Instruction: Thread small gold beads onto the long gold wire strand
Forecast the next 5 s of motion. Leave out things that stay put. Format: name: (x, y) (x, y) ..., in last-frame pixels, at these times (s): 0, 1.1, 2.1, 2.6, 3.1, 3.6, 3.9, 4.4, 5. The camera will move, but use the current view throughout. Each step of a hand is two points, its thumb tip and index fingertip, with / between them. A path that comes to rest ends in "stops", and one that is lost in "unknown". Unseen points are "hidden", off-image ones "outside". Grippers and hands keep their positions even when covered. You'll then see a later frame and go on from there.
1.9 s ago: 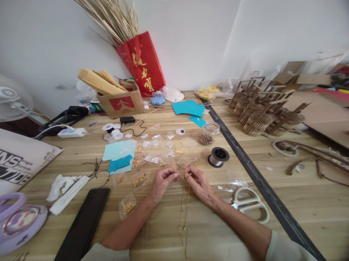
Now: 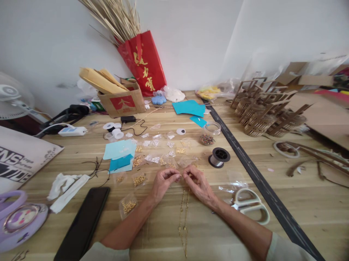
left hand: (182, 176)/(180, 177) (180, 174)/(180, 177) (180, 175)/(181, 176) (179, 175)/(180, 178) (174, 168)/(175, 171) (175, 166)/(174, 170) (177, 164)/(176, 168) (176, 157)/(174, 159) (173, 157)/(170, 159)
right hand: (184, 174)/(184, 180) (184, 173)/(182, 179) (180, 179)/(179, 177) (183, 177)/(182, 177) (185, 178)/(183, 176) (193, 167)/(192, 166) (201, 173)/(196, 174) (204, 172)/(202, 174) (199, 173)/(199, 175)

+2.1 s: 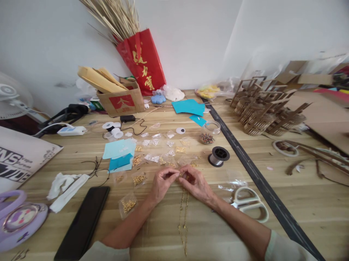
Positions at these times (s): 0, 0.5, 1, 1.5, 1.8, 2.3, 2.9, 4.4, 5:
left hand: (180, 174)/(181, 175) (179, 174)/(180, 177) (174, 167)/(175, 170) (174, 166)/(174, 169) (177, 163)/(176, 167) (175, 156)/(173, 158) (172, 156)/(170, 158) (186, 152)/(183, 154) (198, 162)/(195, 164)
right hand: (179, 178)/(179, 176) (183, 176)/(181, 176) (184, 177)/(182, 175) (192, 166)/(191, 165) (200, 172)/(195, 173) (204, 171)/(201, 173) (198, 172)/(198, 174) (213, 154)/(204, 157) (211, 154)/(199, 155)

